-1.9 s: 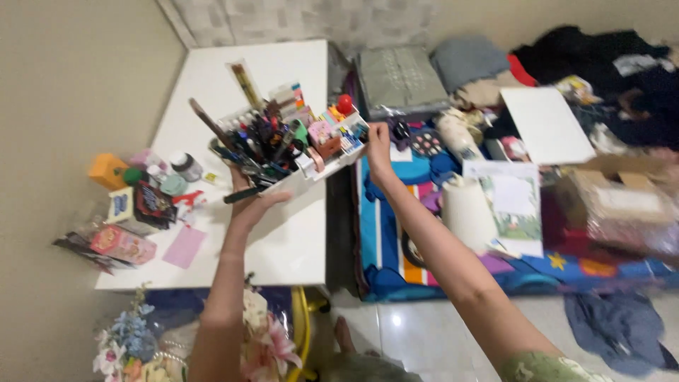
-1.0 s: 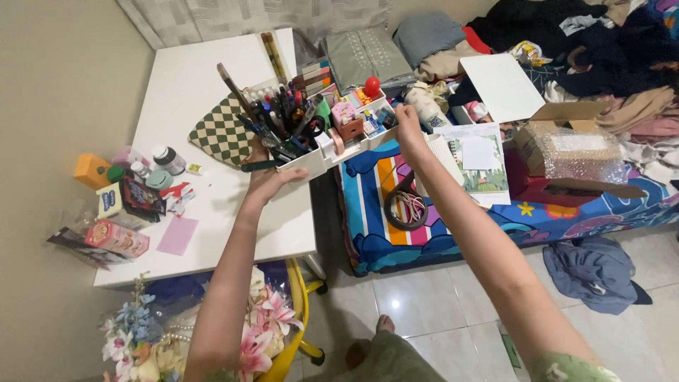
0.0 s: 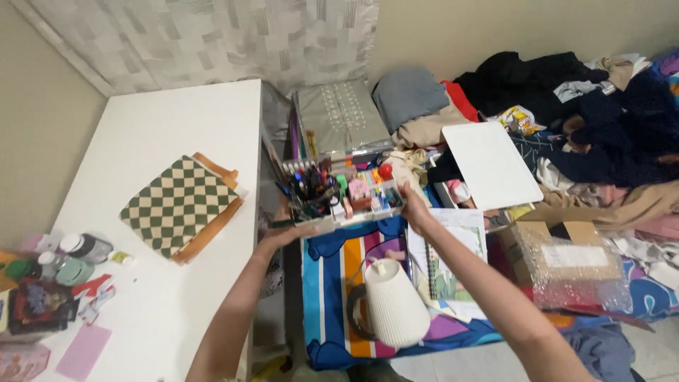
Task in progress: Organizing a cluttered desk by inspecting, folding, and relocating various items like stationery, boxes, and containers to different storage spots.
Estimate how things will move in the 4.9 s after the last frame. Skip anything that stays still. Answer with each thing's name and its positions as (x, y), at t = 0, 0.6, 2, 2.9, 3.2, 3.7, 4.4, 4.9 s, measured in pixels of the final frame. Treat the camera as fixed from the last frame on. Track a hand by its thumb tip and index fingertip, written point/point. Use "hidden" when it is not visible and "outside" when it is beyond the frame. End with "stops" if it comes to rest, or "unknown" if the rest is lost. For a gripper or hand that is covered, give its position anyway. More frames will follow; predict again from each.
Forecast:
white stationery organizer with pens: (339, 193) (349, 225) (348, 215) (348, 215) (348, 215) hidden hidden hidden
dark bottle with white cap: (87, 247) (87, 247) (87, 247) (87, 247) (91, 243) (103, 239) (109, 248) (114, 285)
left hand: (320, 227)/(293, 184) (330, 255)/(325, 221) (275, 225)/(260, 206) (51, 369)/(12, 356) (30, 369)/outside (58, 323)/(19, 319) (119, 259)/(83, 260) (129, 271)/(92, 285)
right hand: (404, 177)/(390, 185) (405, 222)/(395, 221) (379, 150)/(370, 147) (100, 252)/(102, 228) (95, 250)/(79, 228) (96, 246)/(75, 229) (103, 254)/(81, 244) (36, 258)/(24, 258)

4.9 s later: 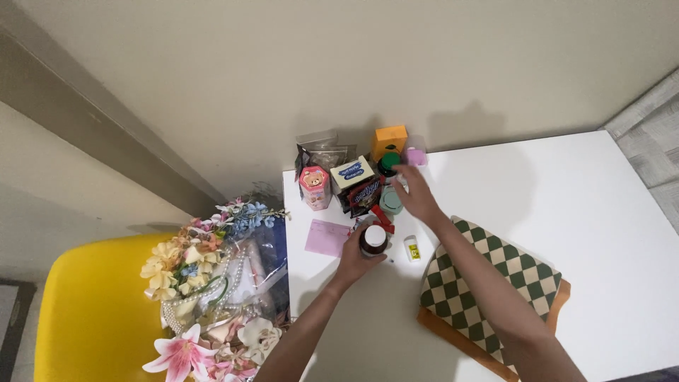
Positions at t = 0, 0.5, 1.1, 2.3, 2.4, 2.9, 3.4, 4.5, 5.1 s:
dark bottle with white cap: (373, 240) (360, 255) (356, 266) (327, 291) stops
dark bottle with green cap: (389, 164) (391, 165) (396, 204) (355, 268) stops
clear box with pink contents: (415, 157) (415, 157) (415, 157) (415, 157) (415, 157) (415, 157) (415, 157) (408, 158) (407, 179)
left hand: (388, 257)/(371, 225) (375, 271)/(359, 240) (374, 282)/(359, 248) (342, 306)/(331, 270) (341, 307)/(328, 266) (315, 305)/(324, 264) (303, 277)/(316, 253) (329, 212)/(334, 216) (336, 216)/(340, 219)
right hand: (391, 178)/(391, 165) (388, 176)/(386, 152) (393, 215)/(387, 192) (392, 252)/(386, 239) (397, 256)/(391, 254) (389, 278)/(392, 279) (392, 278)/(394, 276) (404, 164)/(414, 140) (409, 185)/(416, 159)

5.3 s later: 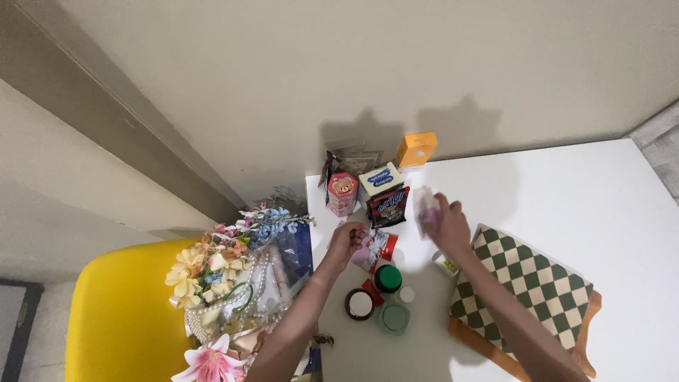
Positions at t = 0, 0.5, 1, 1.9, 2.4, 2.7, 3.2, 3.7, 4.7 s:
clear box with pink contents: (428, 213) (422, 246) stops
orange box: (417, 149) (417, 149) (408, 156) (383, 220) (356, 235) (356, 238) (369, 226) (379, 226) outside
cream and blue box with dark sachets: (384, 192) (384, 192) (384, 192) (384, 192) (381, 191) (383, 193) (387, 191) (414, 193) outside
left hand: (361, 224)/(367, 227) (360, 227)/(364, 230) (360, 224)/(363, 228) (386, 241)/(374, 223) (362, 253)/(348, 239) (365, 255)/(350, 239) (374, 246)/(362, 231) (375, 246)/(355, 238) outside
right hand: (427, 224)/(435, 196) (417, 197)/(431, 170) (418, 160)/(416, 138) (382, 223)/(376, 198) (397, 211)/(379, 161) (395, 211)/(384, 168) (389, 207)/(393, 172) (414, 215)/(432, 176) outside

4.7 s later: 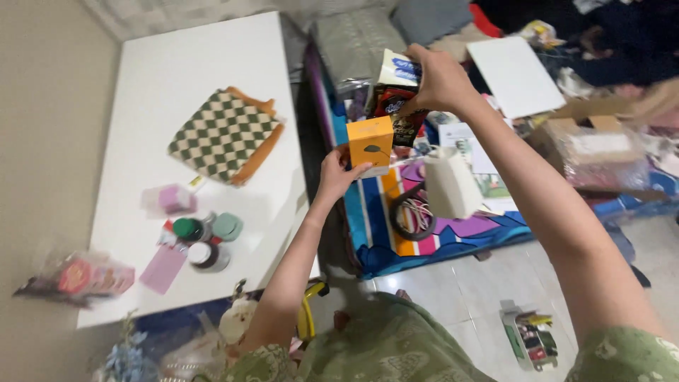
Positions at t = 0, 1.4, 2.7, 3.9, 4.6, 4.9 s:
orange box: (370, 144) (441, 104) (434, 110) stops
cream and blue box with dark sachets: (398, 93) (482, 92) (484, 85) (473, 84) stops
left hand: (370, 163)/(358, 146) (446, 115)/(433, 116) (406, 112)/(409, 101) (402, 151)/(405, 147) (299, 130)/(292, 119) (193, 194)/(176, 182)
right hand: (400, 117)/(405, 69) (472, 108)/(485, 99) (442, 95)/(451, 86) (407, 184)/(406, 184) (328, 96)/(320, 84) (227, 141)/(213, 127)

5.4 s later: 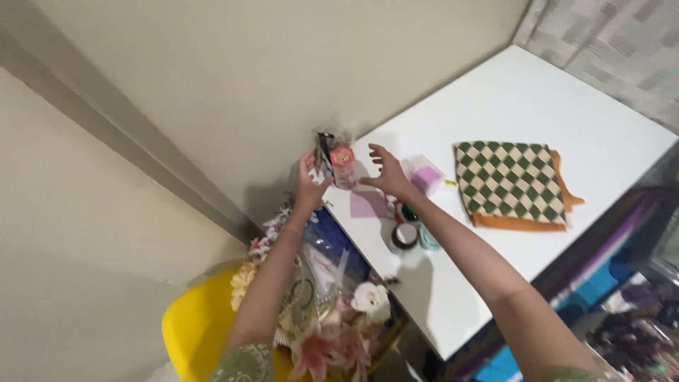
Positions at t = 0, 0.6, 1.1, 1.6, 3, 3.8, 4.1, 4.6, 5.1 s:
pink hexagonal box with plastic packets: (341, 162) (338, 164) (333, 166) (337, 159) outside outside outside outside outside
left hand: (333, 178)/(311, 152) (347, 191)/(312, 149) (346, 198)/(315, 156) (349, 188)/(322, 152) outside outside outside outside outside
right hand: (359, 182)/(369, 145) (344, 183)/(357, 133) (335, 194)/(339, 147) (342, 189)/(342, 141) outside outside outside outside outside

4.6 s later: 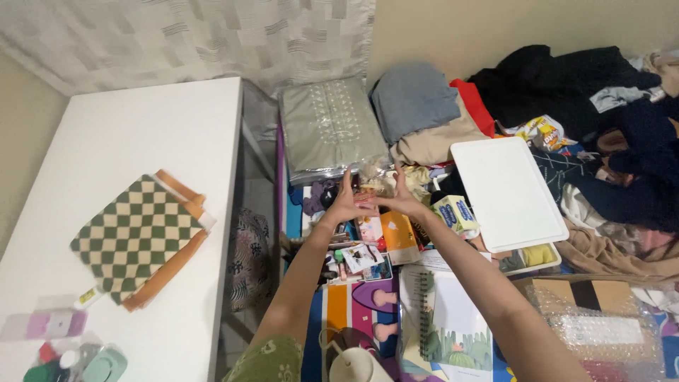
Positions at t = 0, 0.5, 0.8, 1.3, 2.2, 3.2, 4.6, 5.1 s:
clear box with pink contents: (56, 324) (56, 324) (56, 324) (56, 324) (111, 288) (171, 189) (462, 232) (440, 246)
left hand: (380, 215)/(350, 167) (298, 194)/(253, 152) (150, 253)/(76, 214) (37, 361)/outside outside/(84, 338) (110, 362)/(69, 329) outside outside
right hand: (364, 201)/(395, 157) (289, 185)/(307, 138) (146, 247)/(145, 183) (80, 327)/(72, 277) (114, 314)/(124, 281) (187, 207)/(192, 181) (456, 244)/(487, 229) (425, 184)/(453, 159)

